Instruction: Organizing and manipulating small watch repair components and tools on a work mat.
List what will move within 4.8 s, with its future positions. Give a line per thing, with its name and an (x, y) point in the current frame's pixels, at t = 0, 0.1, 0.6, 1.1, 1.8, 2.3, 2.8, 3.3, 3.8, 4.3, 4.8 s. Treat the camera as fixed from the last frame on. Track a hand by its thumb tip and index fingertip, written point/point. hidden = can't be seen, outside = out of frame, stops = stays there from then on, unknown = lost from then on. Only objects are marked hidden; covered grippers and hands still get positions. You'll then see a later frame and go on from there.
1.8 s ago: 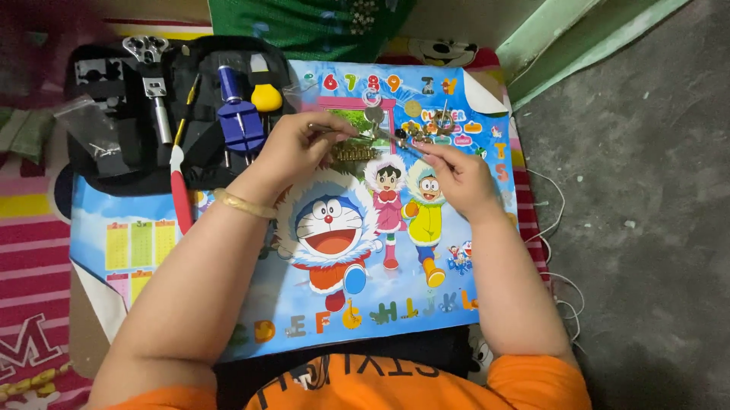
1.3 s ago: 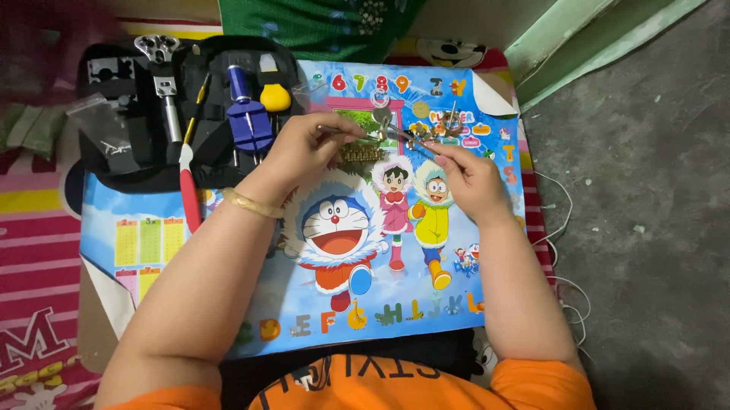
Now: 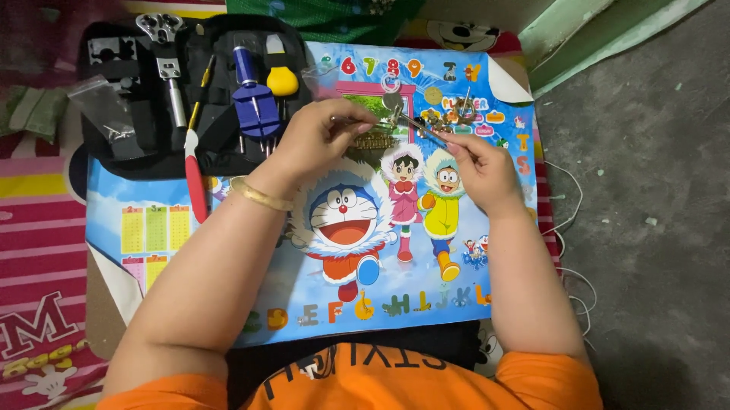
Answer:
right hand: (454, 143)/(442, 137) (454, 143)/(441, 137) (457, 143)/(445, 137) (457, 142)/(445, 138) (454, 144)/(442, 140) (454, 146)/(442, 142) (454, 144)/(443, 136) (451, 145)/(442, 146) (450, 148)/(450, 163) stops

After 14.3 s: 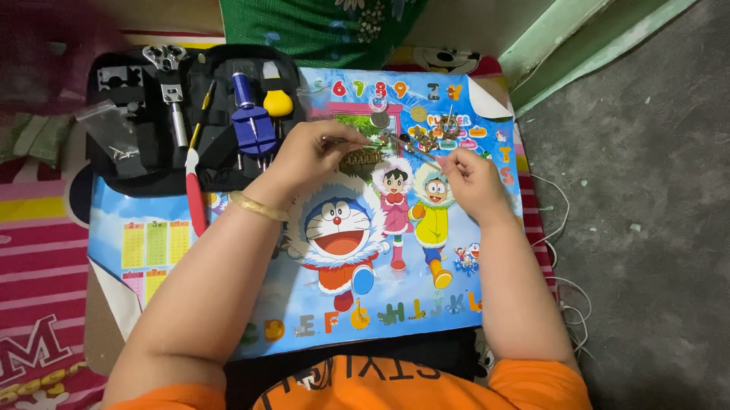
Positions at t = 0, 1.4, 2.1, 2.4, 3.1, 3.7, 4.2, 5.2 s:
metal tweezers: (416, 151) (422, 153) (427, 150) (433, 141) (618, 135) (449, 112) (426, 138) (420, 144)
thin metal screwdriver: (348, 141) (348, 140) (348, 141) (325, 116) (316, 144) (335, 144) (366, 153) (361, 152)
small metal watch band piece: (384, 134) (388, 134) (389, 131) (403, 120) (663, 123) (430, 90) (399, 121) (396, 129)
left hand: (351, 141)/(365, 137) (351, 139)/(366, 137) (351, 140)/(367, 137) (336, 114)/(343, 107) (300, 122)/(332, 156) (338, 142)/(344, 134) (373, 153)/(381, 146) (369, 144)/(375, 141)
right hand: (442, 160)/(443, 175) (443, 157)/(441, 175) (452, 158)/(449, 175) (455, 154)/(452, 172) (580, 146)/(577, 140) (470, 144)/(467, 116) (449, 154)/(434, 139) (448, 159)/(438, 151)

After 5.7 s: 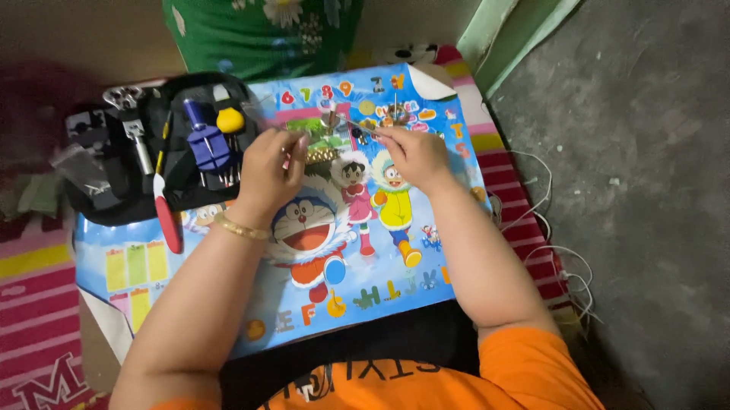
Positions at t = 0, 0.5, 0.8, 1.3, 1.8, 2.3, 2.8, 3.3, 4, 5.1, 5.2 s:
metal tweezers: (363, 128) (369, 126) (380, 125) (377, 132) stops
thin metal screwdriver: (294, 151) (303, 140) (318, 153) (314, 153) (312, 150) (311, 150) (296, 145) (308, 143) stops
small metal watch band piece: (333, 113) (344, 112) (350, 111) (347, 120) stops
left hand: (303, 141)/(305, 140) (311, 136)/(312, 131) (323, 152)/(330, 147) (317, 148)/(324, 144) (322, 149)/(325, 145) (321, 145)/(326, 143) (309, 137)/(313, 134) (312, 138)/(318, 133) (312, 140)/(323, 129) stops
right hand: (384, 137)/(376, 133) (395, 139)/(388, 136) (405, 135)/(395, 134) stops

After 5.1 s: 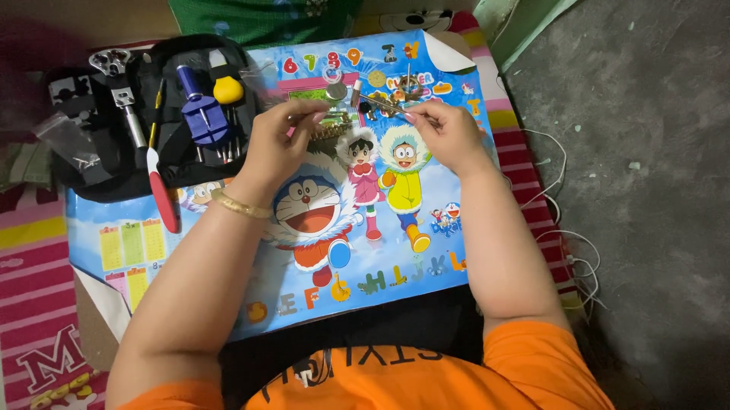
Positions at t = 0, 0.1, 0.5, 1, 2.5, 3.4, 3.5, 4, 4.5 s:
metal tweezers: (386, 106) (386, 106) (387, 106) (389, 106) (391, 129) (387, 129) stops
thin metal screwdriver: (311, 117) (312, 117) (313, 123) (317, 125) (311, 119) (271, 124) (272, 122) stops
small metal watch band piece: (356, 92) (356, 92) (356, 93) (359, 92) (359, 121) (353, 123) stops
left hand: (317, 112)/(329, 102) (318, 113)/(331, 102) (317, 112)/(332, 89) (324, 120)/(337, 98) (316, 116)/(326, 100) (255, 98)/(272, 101) (256, 98)/(271, 101) (263, 95)/(273, 102) (263, 94)/(272, 102)
right hand: (414, 113)/(403, 113) (414, 113)/(403, 112) (413, 114)/(404, 113) (416, 113)/(405, 112) (418, 132)/(412, 133) stops

